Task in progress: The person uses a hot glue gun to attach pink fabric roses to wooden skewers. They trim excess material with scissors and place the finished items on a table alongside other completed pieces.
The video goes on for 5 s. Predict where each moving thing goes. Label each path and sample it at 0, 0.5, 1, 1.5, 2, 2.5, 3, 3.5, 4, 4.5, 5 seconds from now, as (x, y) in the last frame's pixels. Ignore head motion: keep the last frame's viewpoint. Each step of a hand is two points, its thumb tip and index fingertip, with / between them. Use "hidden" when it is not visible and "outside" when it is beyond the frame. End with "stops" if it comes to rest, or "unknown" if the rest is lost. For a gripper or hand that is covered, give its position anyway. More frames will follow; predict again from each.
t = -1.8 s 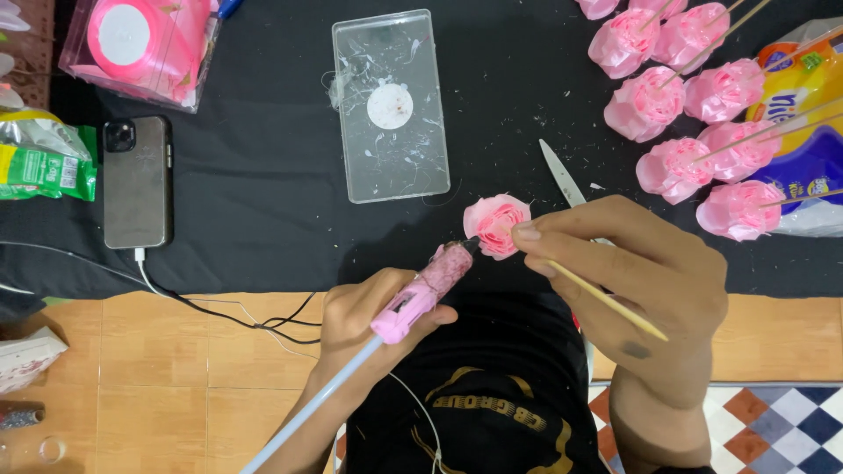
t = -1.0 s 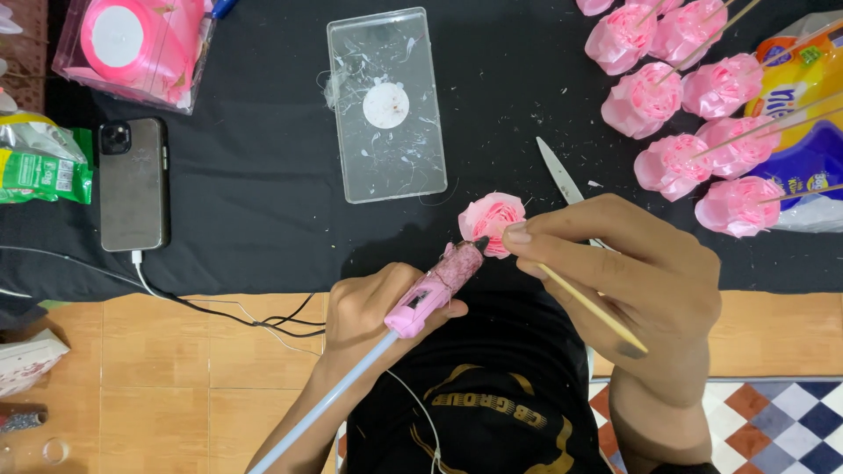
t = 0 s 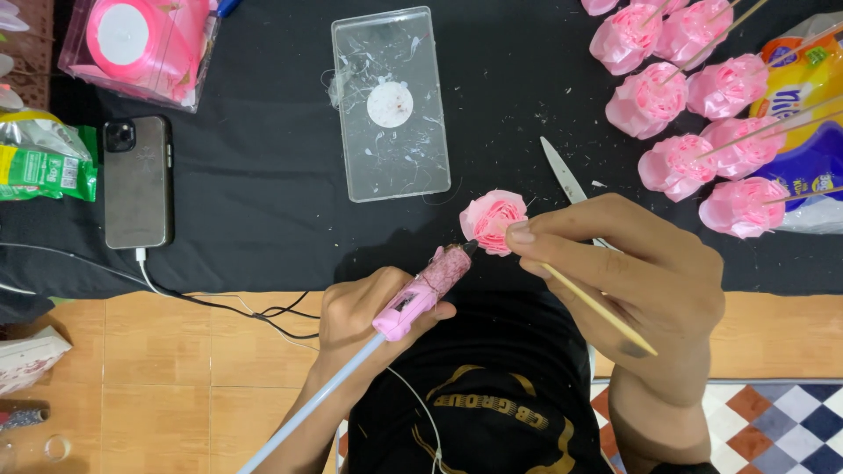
pink hot glue gun: (421, 295) (404, 288) (421, 268) (445, 246) (448, 244) (444, 249) (453, 262) (418, 245) (432, 238) (452, 226) (446, 227)
pink fabric rose on a wooden skewer: (494, 221) (506, 219) (507, 213) (509, 206) (511, 202) (506, 201) (504, 202) (509, 204) (509, 202) (518, 198) (512, 196)
left hand: (456, 305)/(393, 313) (433, 302)/(407, 296) (436, 286)/(430, 264) (461, 262)/(430, 258) (463, 257)/(437, 255) (459, 263)/(427, 262) (470, 273)/(437, 269) (438, 258)/(411, 252) (448, 250)/(423, 243) (468, 244)/(422, 238) (461, 242)/(411, 245)
right hand: (534, 236)/(518, 245) (564, 221)/(543, 224) (551, 208)/(548, 198) (531, 204)/(553, 196) (540, 199)/(554, 199) (538, 203)/(536, 198) (536, 205)/(527, 205) (542, 204)/(531, 202) (539, 205)/(523, 204) (541, 206)/(523, 199) (529, 207)/(512, 201)

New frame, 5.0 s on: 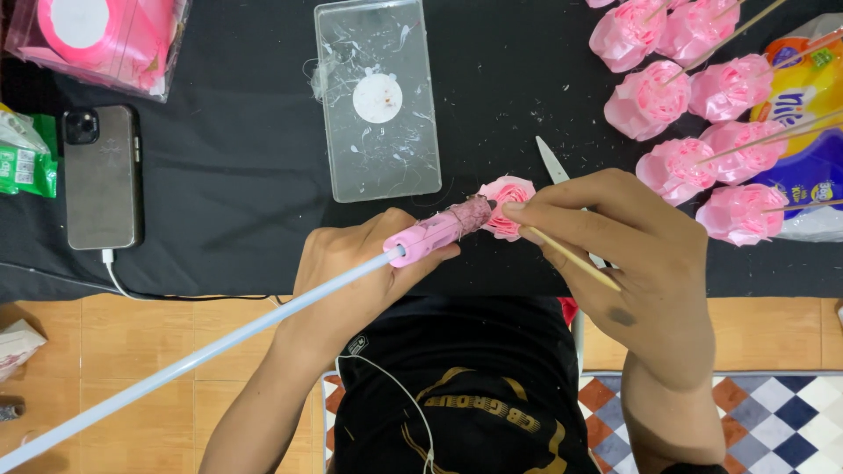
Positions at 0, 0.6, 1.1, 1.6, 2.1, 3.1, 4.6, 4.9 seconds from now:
pink hot glue gun: (436, 233) (429, 240) (428, 242) (428, 245) (428, 248) (433, 259) stops
left hand: (452, 249)/(399, 252) (446, 257)/(390, 260) (447, 257)/(394, 260) (445, 257)/(389, 265) (447, 260)/(386, 270) (449, 268)/(389, 281) stops
right hand: (525, 219)/(507, 213) (522, 217)/(509, 213) (524, 216)/(510, 212) (527, 216)/(513, 212) (528, 215)/(513, 212) (523, 213)/(508, 213) (529, 224)/(523, 226) (527, 226)/(522, 226)

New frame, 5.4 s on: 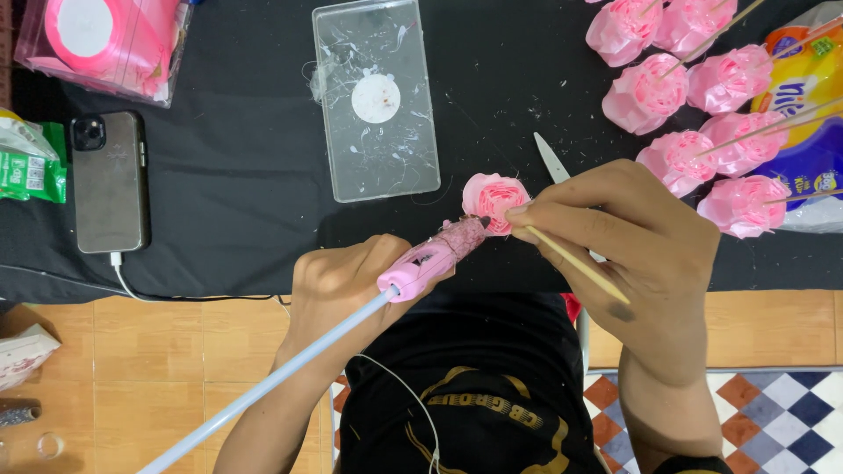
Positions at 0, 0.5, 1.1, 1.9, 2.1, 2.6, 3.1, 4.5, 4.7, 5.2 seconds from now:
pink hot glue gun: (431, 259) (429, 264) (424, 255) (421, 258) (421, 259) (424, 262) (426, 264) (447, 307) (247, 292) (272, 150)
pink fabric rose on a wooden skewer: (497, 203) (493, 198) (495, 199) (493, 199) (493, 199) (496, 201) (501, 199) (506, 193) (532, 202) (530, 151)
left hand: (446, 265)/(387, 281) (428, 255)/(385, 284) (442, 264)/(384, 278) (441, 267)/(382, 284) (442, 266)/(382, 284) (430, 257)/(383, 285) (420, 252)/(387, 284) (413, 311)/(419, 311) (223, 380)/(231, 338) (226, 245)/(199, 198)
right hand: (515, 219)/(520, 220) (515, 211)/(516, 219) (516, 217)/(518, 220) (518, 214)/(522, 220) (518, 214)/(522, 220) (523, 213)/(525, 218) (519, 212)/(524, 221) (517, 193)/(553, 209) (527, 170)/(578, 181) (497, 70)/(587, 123)

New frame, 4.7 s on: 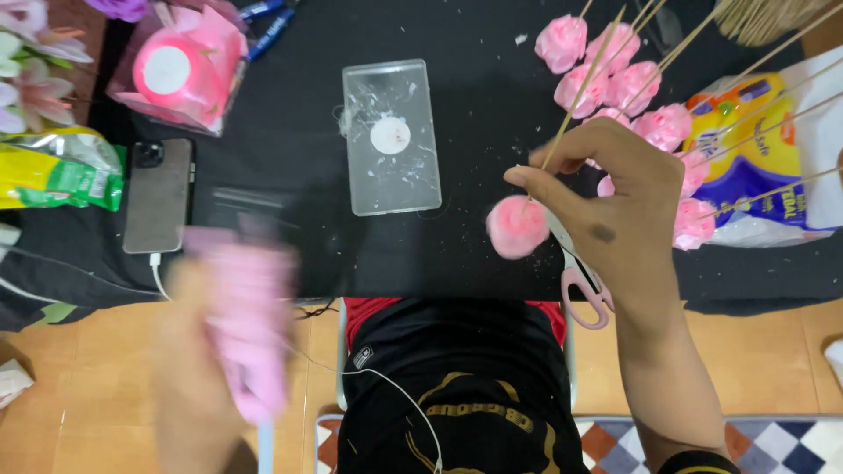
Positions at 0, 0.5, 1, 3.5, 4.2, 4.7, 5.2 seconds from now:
pink hot glue gun: (248, 316) (283, 186) (255, 236) (240, 207) (298, 174) (293, 149) (375, 162)
pink fabric rose on a wooden skewer: (518, 226) (514, 187) (492, 145) outside stops
left hand: (267, 323)/(273, 293) (262, 236)/(246, 195) (246, 284)/(224, 254) unknown
right hand: (509, 166)/(545, 171) (487, 100)/(551, 137) (498, 107)/(535, 141) (588, 412)/(587, 395) unknown

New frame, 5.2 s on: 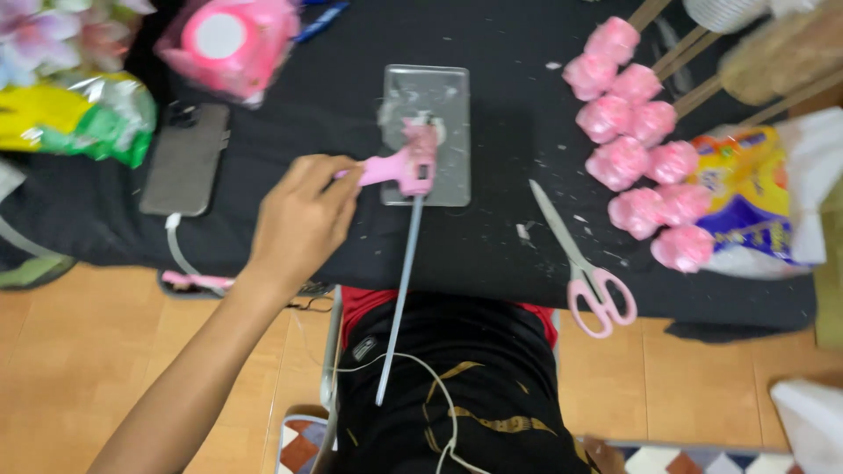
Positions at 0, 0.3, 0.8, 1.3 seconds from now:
left hand: (354, 186)/(360, 175) (527, 314)/(495, 326) (506, 274)/(487, 296) (572, 209)/(596, 234)
right hand: (620, 456)/(617, 446) (720, 401)/(701, 385) (663, 433)/(558, 397) (533, 329)/(513, 284)

